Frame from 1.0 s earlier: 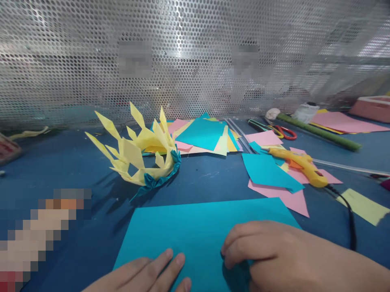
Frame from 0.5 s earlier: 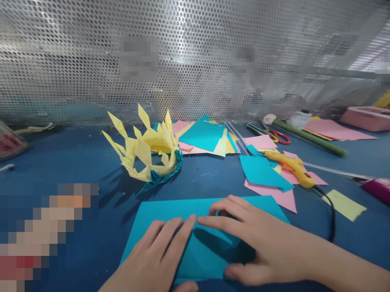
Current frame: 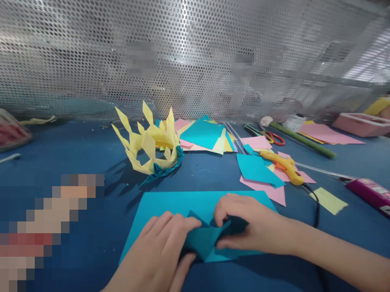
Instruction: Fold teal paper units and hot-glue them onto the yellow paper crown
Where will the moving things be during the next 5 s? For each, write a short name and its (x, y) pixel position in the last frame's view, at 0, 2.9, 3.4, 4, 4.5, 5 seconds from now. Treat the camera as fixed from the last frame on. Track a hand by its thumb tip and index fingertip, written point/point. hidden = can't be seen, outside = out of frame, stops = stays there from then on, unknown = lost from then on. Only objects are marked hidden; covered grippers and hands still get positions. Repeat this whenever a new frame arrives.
small teal paper square: (207, 235) (202, 214) stops
right hand: (218, 247)/(219, 231) (207, 236)/(203, 221) (208, 227)/(195, 225) (210, 220)/(195, 221) (212, 224)/(198, 224) (213, 225)/(200, 224)

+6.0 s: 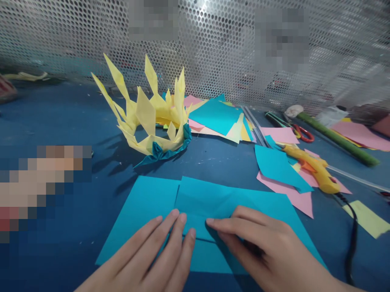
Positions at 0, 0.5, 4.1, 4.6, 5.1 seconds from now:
small teal paper square: (205, 211) (204, 213) (222, 252) (221, 249) (217, 240)
left hand: (176, 269)/(195, 237) (174, 265)/(189, 245) unknown
right hand: (223, 229)/(206, 227) (232, 244)/(197, 241) outside/(236, 283) (229, 259)/(245, 260) (223, 244)/(242, 247)

